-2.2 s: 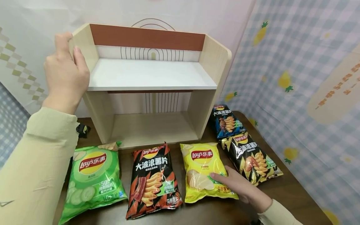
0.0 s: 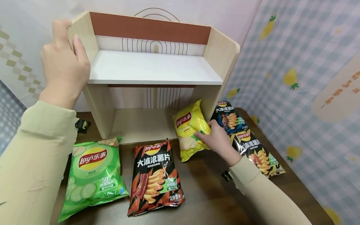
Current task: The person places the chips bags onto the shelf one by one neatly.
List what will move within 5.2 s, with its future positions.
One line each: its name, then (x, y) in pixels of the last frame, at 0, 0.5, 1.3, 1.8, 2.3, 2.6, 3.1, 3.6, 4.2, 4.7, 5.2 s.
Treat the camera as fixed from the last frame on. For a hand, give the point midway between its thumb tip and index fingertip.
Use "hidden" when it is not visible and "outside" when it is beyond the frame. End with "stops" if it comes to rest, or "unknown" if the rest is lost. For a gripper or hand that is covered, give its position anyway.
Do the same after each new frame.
yellow Lay's chips bag: (191, 131) (191, 134) (189, 136) (186, 136) (189, 123) (188, 119) (186, 120) (184, 120) (185, 118) (186, 116) (183, 119)
right hand: (202, 130) (207, 131) (206, 142) (201, 145) (201, 128) (200, 123) (200, 125) (187, 134) (189, 131) (192, 129) (189, 131)

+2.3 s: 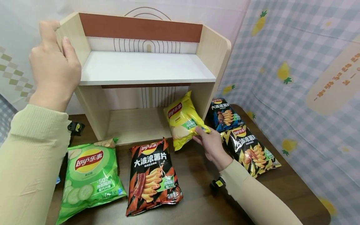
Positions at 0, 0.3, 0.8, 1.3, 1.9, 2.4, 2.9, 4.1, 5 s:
yellow Lay's chips bag: (185, 122) (184, 118) (182, 119) (180, 120) (181, 117) (182, 115) (179, 118) stops
right hand: (198, 126) (196, 121) (197, 123) (184, 133) (185, 129) (188, 128) (185, 130) (179, 146) (166, 171)

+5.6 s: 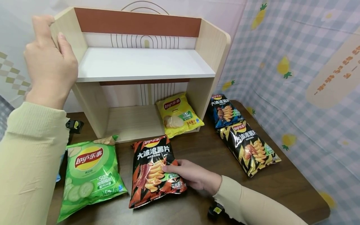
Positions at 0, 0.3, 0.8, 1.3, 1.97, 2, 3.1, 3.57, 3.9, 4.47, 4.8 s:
red and black Lay's chips bag: (156, 170) (157, 171) (157, 159) (154, 148) (148, 126) (149, 125) (149, 124) (149, 124) (146, 119) stops
right hand: (166, 168) (166, 168) (167, 157) (163, 147) (159, 124) (160, 123) (163, 136) (151, 136) (154, 132) stops

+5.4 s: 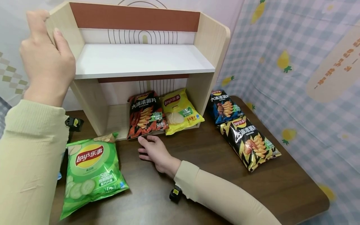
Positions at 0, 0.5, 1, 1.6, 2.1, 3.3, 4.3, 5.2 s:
black and gold Lay's chips bag: (250, 142) (250, 142) (250, 142) (249, 142) (248, 142) (243, 145) (241, 151) (218, 155)
right hand: (145, 136) (141, 142) (193, 129) (244, 122) (241, 128) (254, 141) (253, 142) (231, 147)

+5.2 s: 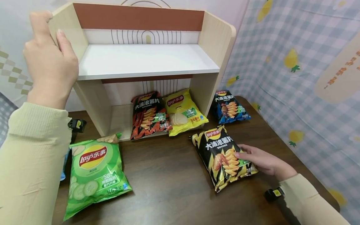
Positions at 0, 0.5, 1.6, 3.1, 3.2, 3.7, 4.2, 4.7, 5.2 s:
black and gold Lay's chips bag: (222, 157) (223, 157) (201, 159) (127, 122) (128, 122) (128, 124) (127, 115) (127, 117) (126, 113)
right hand: (236, 149) (240, 153) (215, 154) (142, 120) (142, 120) (135, 136) (133, 128) (130, 133) (128, 131)

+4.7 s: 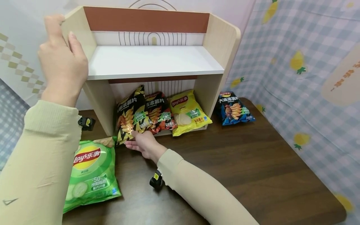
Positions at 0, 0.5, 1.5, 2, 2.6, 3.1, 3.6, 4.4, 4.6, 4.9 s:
dark blue Lay's chips bag: (233, 109) (233, 109) (233, 109) (233, 109) (233, 109) (231, 108) (232, 108) (233, 119) (234, 123) (235, 125)
right hand: (135, 132) (132, 130) (165, 137) (207, 128) (235, 113) (232, 102) (226, 106) (230, 119) (231, 122) (240, 121)

